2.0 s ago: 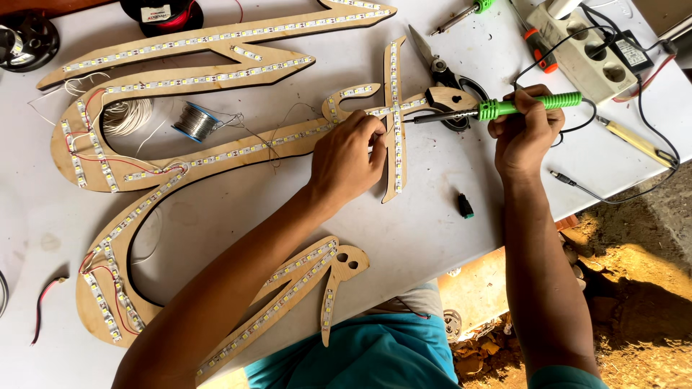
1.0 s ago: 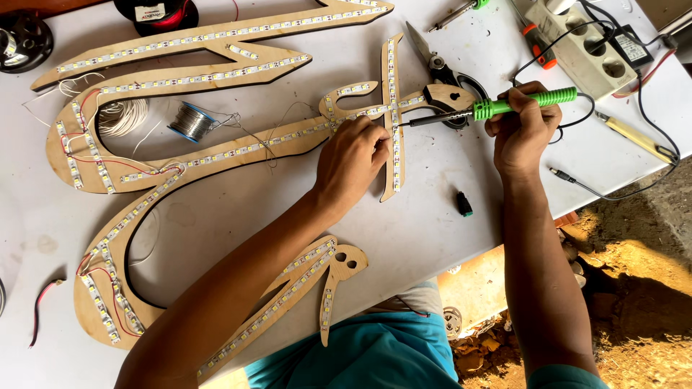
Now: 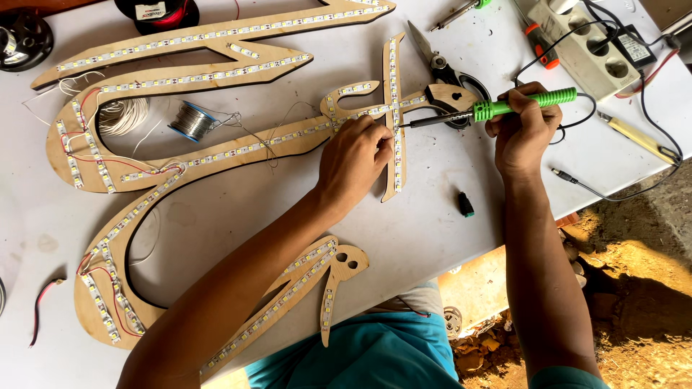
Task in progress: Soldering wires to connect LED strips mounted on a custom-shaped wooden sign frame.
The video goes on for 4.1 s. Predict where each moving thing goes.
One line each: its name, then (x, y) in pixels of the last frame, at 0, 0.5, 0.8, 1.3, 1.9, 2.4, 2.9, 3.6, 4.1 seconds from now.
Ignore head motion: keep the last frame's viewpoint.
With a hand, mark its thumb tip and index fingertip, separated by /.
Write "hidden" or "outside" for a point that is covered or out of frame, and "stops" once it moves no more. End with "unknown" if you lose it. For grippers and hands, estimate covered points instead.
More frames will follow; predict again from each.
green-handled soldering iron: (488, 111) (487, 111) (487, 111) (487, 111) (486, 111) (493, 109) (475, 115) (466, 116) (464, 116)
left hand: (385, 142)/(386, 139) (385, 142)/(385, 139) (386, 141)/(385, 137) (385, 140)/(386, 137) (386, 140)/(386, 137) (383, 138)/(384, 135) (358, 151)/(358, 146) stops
right hand: (511, 94)/(505, 99) (511, 95)/(505, 100) (512, 94)/(504, 99) (512, 95)/(506, 99) (511, 95)/(507, 100) (517, 95)/(511, 99) (499, 98)/(494, 102) (486, 99)/(481, 103) (485, 100)/(479, 103)

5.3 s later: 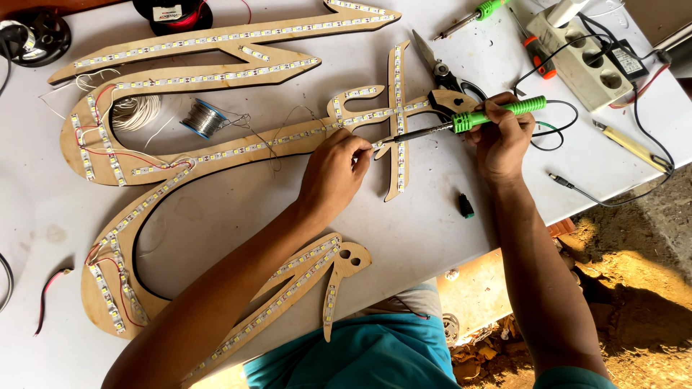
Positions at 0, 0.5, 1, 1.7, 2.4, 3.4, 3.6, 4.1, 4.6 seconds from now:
green-handled soldering iron: (466, 121) (467, 122) (470, 121) (467, 123) (467, 123) (466, 122) (467, 122) (481, 117) (510, 81)
thin strand of solder wire: (292, 111) (291, 112) (293, 112) (293, 114) (293, 114) (293, 115) (293, 114) (286, 114) (270, 108)
left hand: (367, 151)/(367, 147) (367, 150)/(367, 147) (369, 152)/(369, 147) (370, 154)/(370, 149) (371, 153)/(371, 148) (374, 152)/(373, 147) (375, 152)/(374, 147) (368, 143)/(366, 137) (325, 118)/(332, 104)
right hand: (488, 107)/(482, 109) (488, 108)/(481, 110) (494, 106)/(488, 109) (489, 109)/(484, 112) (489, 108)/(484, 112) (489, 108)/(483, 111) (489, 108)/(483, 111) (502, 105)/(497, 109) (539, 74)/(529, 79)

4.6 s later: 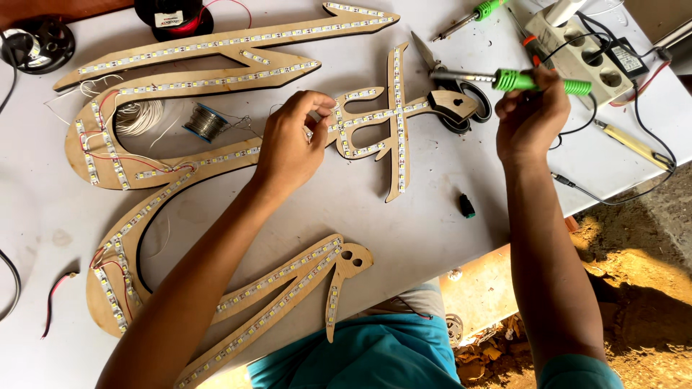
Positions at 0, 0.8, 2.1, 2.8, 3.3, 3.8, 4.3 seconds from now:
green-handled soldering iron: (509, 80) (479, 85) (480, 86) (458, 101) (452, 102) stops
left hand: (325, 119)/(332, 106) (349, 132)/(349, 135) (357, 123)/(356, 125) (352, 130)/(354, 130) stops
right hand: (538, 72)/(528, 78) (507, 76)/(502, 84) (507, 79)/(503, 87) (483, 88)/(478, 95) (476, 91)/(472, 98) (475, 88)/(468, 92) (474, 88)/(469, 92)

